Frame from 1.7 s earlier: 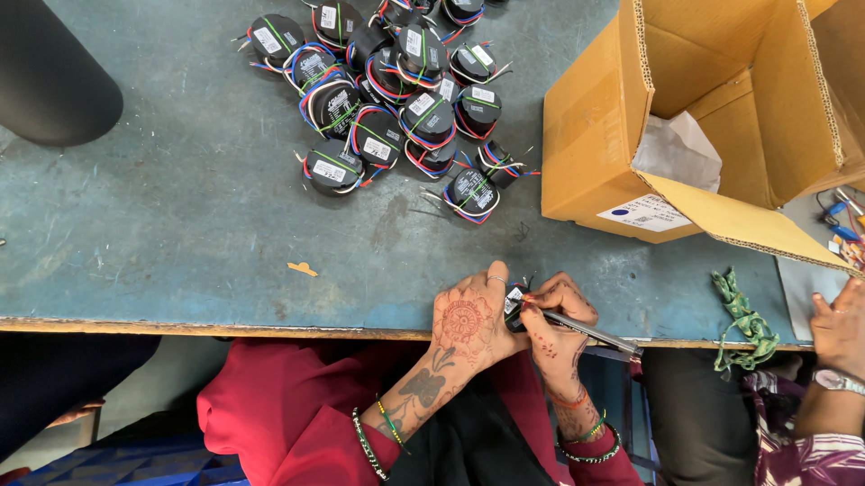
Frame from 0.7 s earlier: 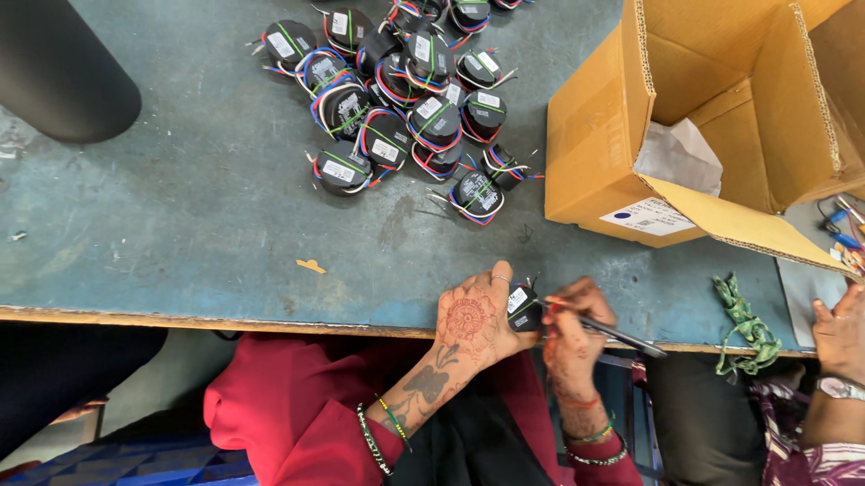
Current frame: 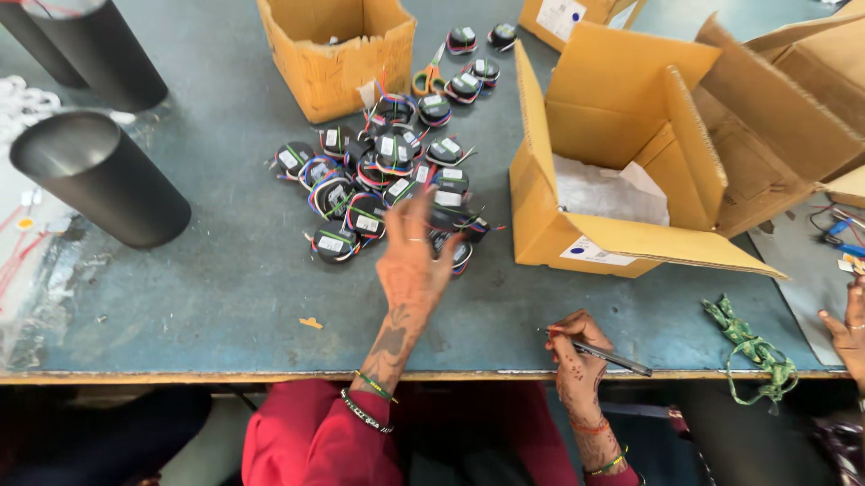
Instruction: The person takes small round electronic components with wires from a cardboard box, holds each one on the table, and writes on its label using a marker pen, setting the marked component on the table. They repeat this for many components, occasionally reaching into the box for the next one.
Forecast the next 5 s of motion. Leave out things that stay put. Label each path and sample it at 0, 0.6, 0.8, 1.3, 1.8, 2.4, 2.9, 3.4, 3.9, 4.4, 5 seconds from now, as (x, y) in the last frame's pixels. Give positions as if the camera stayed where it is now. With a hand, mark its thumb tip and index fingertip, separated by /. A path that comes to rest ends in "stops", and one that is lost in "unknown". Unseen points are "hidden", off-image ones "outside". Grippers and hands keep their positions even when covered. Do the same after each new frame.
marker pen: (599, 352) (549, 354) (534, 356) (520, 361) (521, 360) (532, 356) (546, 353) (577, 349) (593, 343) (562, 338) (566, 338)
round black wired component: (462, 220) (496, 205) stops
round black wired component: hidden hidden hidden hidden hidden hidden (572, 179) (461, 329) (483, 337) (494, 341) (491, 340)
left hand: (460, 246)/(426, 197) (618, 182)/(624, 161) (583, 225)/(581, 184) (523, 234)/(525, 226) (510, 224)/(502, 206) (530, 224)/(516, 193) (574, 204)/(557, 146) (481, 330)/(447, 302) (493, 382)/(481, 313) (501, 381)/(494, 314) (499, 376)/(490, 321)
right hand: (557, 330)/(560, 334) (515, 333)/(519, 336) (505, 335)/(509, 338) (490, 339)/(493, 340) (492, 339)/(495, 340) (502, 336)/(508, 338) (512, 332)/(514, 335) (537, 329)/(535, 332) (548, 331)/(546, 325) (522, 333)/(519, 329) (519, 336)/(519, 336)

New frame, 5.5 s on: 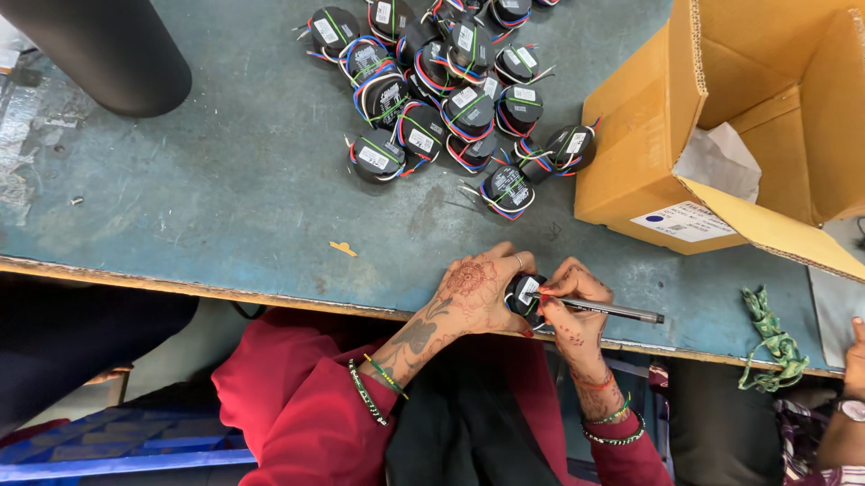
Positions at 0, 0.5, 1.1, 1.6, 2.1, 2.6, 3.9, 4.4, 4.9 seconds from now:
marker pen: (600, 308) (594, 309) (590, 311) (589, 310) (590, 309) (589, 306) (597, 305) (625, 304) (614, 306)
right hand: (546, 298)/(547, 296) (536, 303)/(541, 298) (531, 302)/(542, 301) (532, 301)/(539, 298) (533, 297)/(541, 297) (537, 292)/(540, 295) (551, 288)/(557, 296) (586, 281)/(591, 290) (577, 279)/(577, 285)

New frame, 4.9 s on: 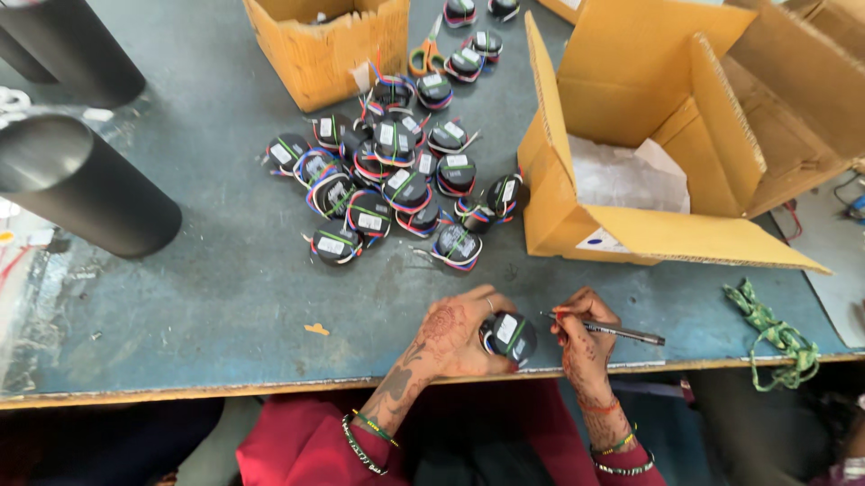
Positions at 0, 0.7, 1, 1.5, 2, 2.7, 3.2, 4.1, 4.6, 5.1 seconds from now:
marker pen: (605, 328) (565, 321) (541, 319) (515, 320) (514, 320) (547, 315) (546, 312) (544, 320) (551, 315) (561, 310)
round black wired component: (510, 336) (449, 168) stops
round black wired component: (457, 246) (457, 246) (457, 246) (457, 246) (457, 246) (457, 246) (457, 246) (457, 246) (457, 246) (438, 225)
white packing paper: (629, 177) (629, 177) (629, 177) (629, 177) (627, 167) (432, 154) (332, 237) (317, 242) (366, 286) (486, 235)
left hand: (510, 364)/(509, 312) (421, 226)/(410, 209) (624, 161)/(619, 161) (578, 225)/(597, 205) (564, 195)/(566, 184) (324, 174)/(354, 168) (340, 243)/(298, 247) (296, 257)/(299, 236) (361, 283)/(352, 276) (466, 238)/(470, 228)
right hand: (564, 309)/(565, 315) (527, 307)/(527, 311) (503, 303)/(506, 309) (484, 307)/(490, 309) (483, 308)/(490, 309) (508, 302)/(510, 307) (510, 303)/(513, 307) (513, 297)/(507, 294) (514, 296)/(506, 290) (522, 293)/(518, 290)

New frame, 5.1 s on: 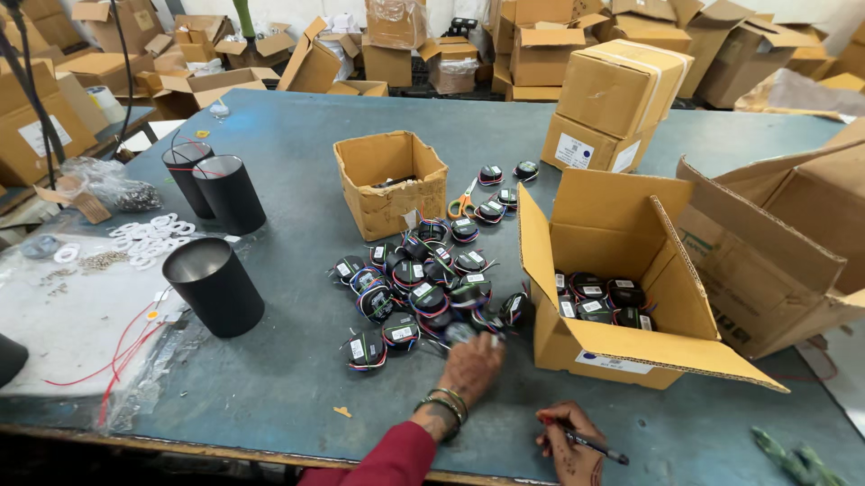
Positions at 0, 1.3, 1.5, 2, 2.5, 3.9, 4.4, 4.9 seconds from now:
marker pen: (589, 441) (587, 448) (583, 445) (577, 436) (588, 441) (604, 457) stops
round black wired component: (461, 336) (419, 314) stops
white packing paper: (493, 343) (487, 322) (491, 324) (487, 346) (472, 380) (442, 354) (380, 326) (429, 357)
left hand: (491, 354)/(496, 346) (491, 322)/(495, 296) (508, 339)/(502, 318) (502, 368)/(485, 346) (475, 373)/(473, 370) (456, 342)/(440, 339) (346, 320)/(327, 286) (448, 370)/(436, 337)
right hand: (548, 417)/(544, 414) (547, 428)/(542, 425) (545, 424)/(541, 423) (541, 415)/(538, 417) (549, 419)/(543, 418) (568, 426)/(555, 421) stops

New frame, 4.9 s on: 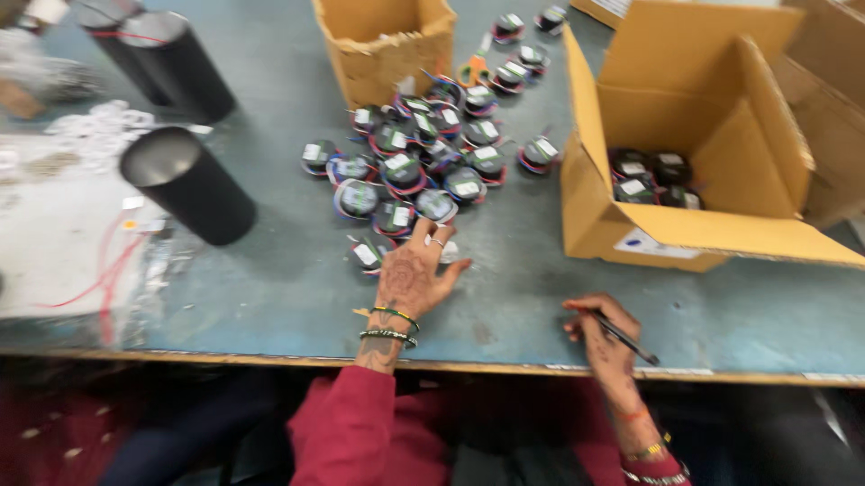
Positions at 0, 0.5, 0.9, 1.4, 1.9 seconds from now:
marker pen: (619, 335) (637, 352) (634, 336) (614, 331) (481, 239)
left hand: (468, 264)/(453, 230) (474, 254)/(468, 238) (513, 274)/(517, 264) (571, 341)/(581, 317) (504, 238)/(498, 236)
right hand: (586, 309)/(574, 306) (612, 309)/(597, 304) (641, 306)/(628, 304) (609, 320)/(594, 280) (521, 417)/(514, 399)

